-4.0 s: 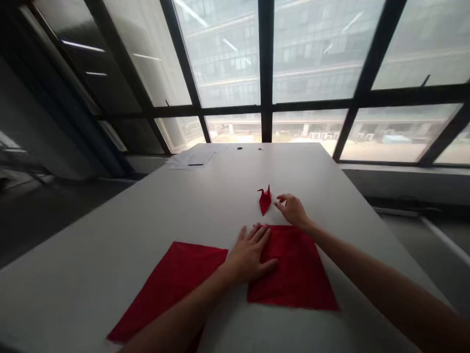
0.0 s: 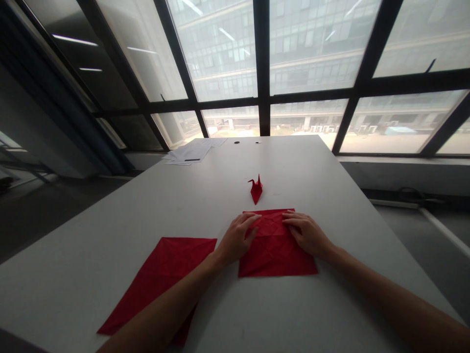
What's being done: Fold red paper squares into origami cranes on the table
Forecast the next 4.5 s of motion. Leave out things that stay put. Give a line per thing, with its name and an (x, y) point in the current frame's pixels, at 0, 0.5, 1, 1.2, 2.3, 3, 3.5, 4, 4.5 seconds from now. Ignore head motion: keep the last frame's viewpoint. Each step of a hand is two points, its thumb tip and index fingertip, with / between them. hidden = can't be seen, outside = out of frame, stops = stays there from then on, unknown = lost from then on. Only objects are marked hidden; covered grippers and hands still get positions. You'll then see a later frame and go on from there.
red paper square: (274, 241) (273, 243) (274, 237) (273, 238) (272, 231) (268, 234) (266, 237) (274, 241) (273, 238)
left hand: (257, 228)/(264, 216) (266, 243)/(270, 228) (267, 246)/(267, 219) (267, 248)/(267, 220) (249, 223)/(251, 226) (241, 220)/(245, 222) (241, 220)/(246, 214) (270, 250)/(272, 226) (268, 247)/(267, 223)
right hand: (291, 226)/(279, 221) (293, 234)/(278, 233) (282, 240)/(273, 223) (282, 240)/(274, 223) (290, 226)/(288, 231) (290, 228)/(292, 234) (289, 243)/(295, 250) (283, 236)/(273, 225) (284, 231)/(279, 227)

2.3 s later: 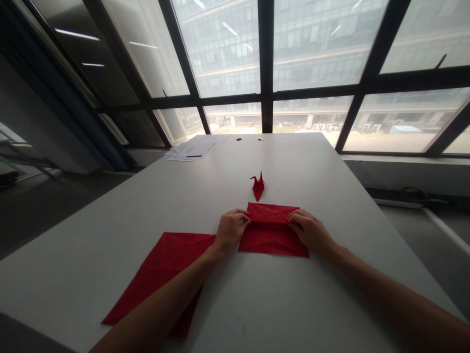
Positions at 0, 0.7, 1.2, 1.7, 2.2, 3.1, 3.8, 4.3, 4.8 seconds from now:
red paper square: (273, 228) (269, 231) (268, 234) (275, 238) (275, 235) (275, 233) (270, 228) (272, 231) (274, 234)
left hand: (250, 220)/(252, 223) (243, 216)/(247, 219) (243, 216)/(248, 211) (271, 247)/(274, 223) (270, 244)/(269, 220) (264, 232)/(269, 229) (257, 223)/(261, 226) (261, 224)/(256, 240) (262, 240)/(264, 215)
right hand: (291, 223)/(290, 228) (292, 225)/(294, 232) (291, 241)/(297, 247) (285, 234)/(274, 222) (286, 228)/(280, 224) (287, 224)/(286, 230) (305, 207)/(305, 212) (282, 233)/(279, 224) (287, 231)/(279, 224)

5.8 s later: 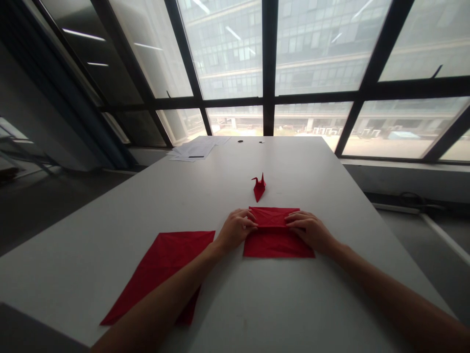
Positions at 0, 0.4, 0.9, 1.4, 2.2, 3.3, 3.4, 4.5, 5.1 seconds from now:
red paper square: (275, 231) (276, 229) (274, 236) (276, 240) (274, 242) (276, 236) (275, 237) (273, 212) (271, 235)
left hand: (258, 227)/(260, 229) (258, 225)/(261, 226) (262, 233)/(265, 235) (267, 241)/(274, 227) (268, 241)/(273, 226) (265, 238)/(270, 239) (266, 239)/(270, 240) (257, 218)/(257, 219) (263, 228)/(266, 226)
right hand: (290, 227)/(285, 229) (292, 221)/(285, 221) (287, 230)/(278, 227) (283, 239)/(273, 223) (284, 231)/(277, 232) (293, 224)/(283, 226) (292, 225)/(283, 219) (288, 220)/(284, 214) (280, 238)/(277, 225)

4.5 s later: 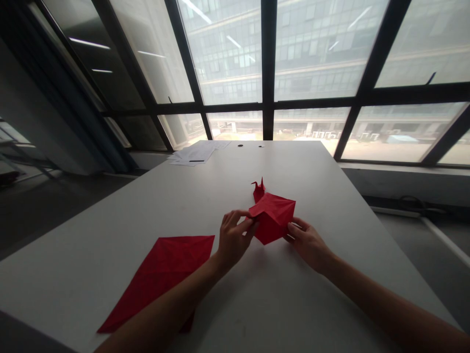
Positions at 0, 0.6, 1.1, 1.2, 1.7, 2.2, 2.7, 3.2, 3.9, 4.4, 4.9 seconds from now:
red paper square: (272, 217) (270, 239) (271, 236) (273, 236) (272, 234) (274, 243) (271, 240) (276, 238) (270, 240) stops
left hand: (256, 222)/(257, 224) (263, 232)/(266, 231) (267, 238)/(270, 221) (266, 236)/(270, 220) (262, 228)/(261, 211) (276, 254)/(278, 227) (268, 241)/(261, 219) (276, 253)/(277, 231) (272, 245)/(267, 224) (276, 247)/(278, 226) (273, 246)/(271, 225)
right hand: (287, 224)/(283, 218) (279, 243)/(276, 230) (277, 249)/(269, 237) (280, 241)/(272, 238) (283, 229)/(281, 216) (282, 238)/(271, 225) (278, 240)/(269, 227) (285, 231)/(278, 218) (275, 243)/(271, 223) stops

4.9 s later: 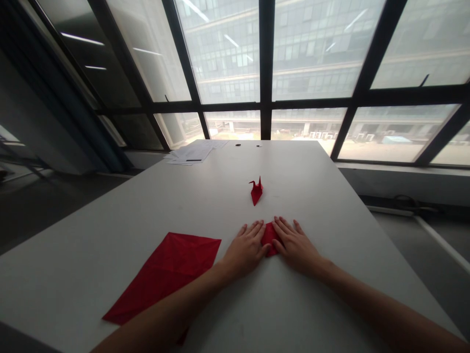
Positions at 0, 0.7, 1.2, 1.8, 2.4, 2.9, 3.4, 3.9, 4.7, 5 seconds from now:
left hand: (271, 246)/(269, 225) (275, 251)/(277, 228) (272, 249)/(275, 228) (256, 232)/(259, 217) (268, 243)/(271, 225) (266, 242)/(257, 218) (277, 255)/(282, 233) (277, 258)/(282, 234) (268, 244)/(264, 222) (276, 248)/(281, 226)
right hand: (274, 241)/(272, 222) (274, 241)/(272, 222) (288, 231)/(284, 216) (278, 241)/(271, 225) (276, 243)/(269, 224) (277, 241)/(275, 221) (281, 241)/(273, 221) (282, 235)/(279, 220) (280, 241)/(273, 223) (281, 239)/(275, 222)

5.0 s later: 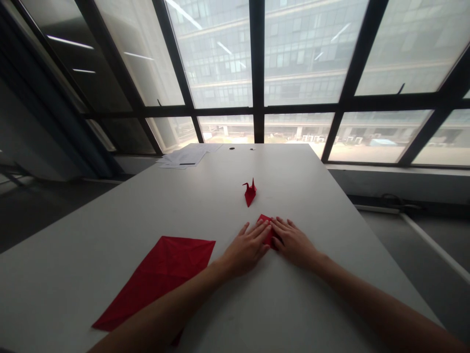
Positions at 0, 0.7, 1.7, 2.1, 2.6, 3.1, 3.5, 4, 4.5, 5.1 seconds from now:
left hand: (269, 247)/(274, 225) (262, 238)/(261, 223) (258, 236)/(254, 219) (267, 247)/(275, 229) (267, 254)/(275, 231) (265, 247)/(275, 238) (266, 248)/(273, 242) (265, 247)/(272, 242) (264, 244)/(272, 241) (266, 248)/(273, 241)
right hand: (274, 238)/(268, 222) (269, 243)/(265, 235) (270, 241)/(263, 241) (275, 238)/(266, 238) (277, 237)/(267, 235) stops

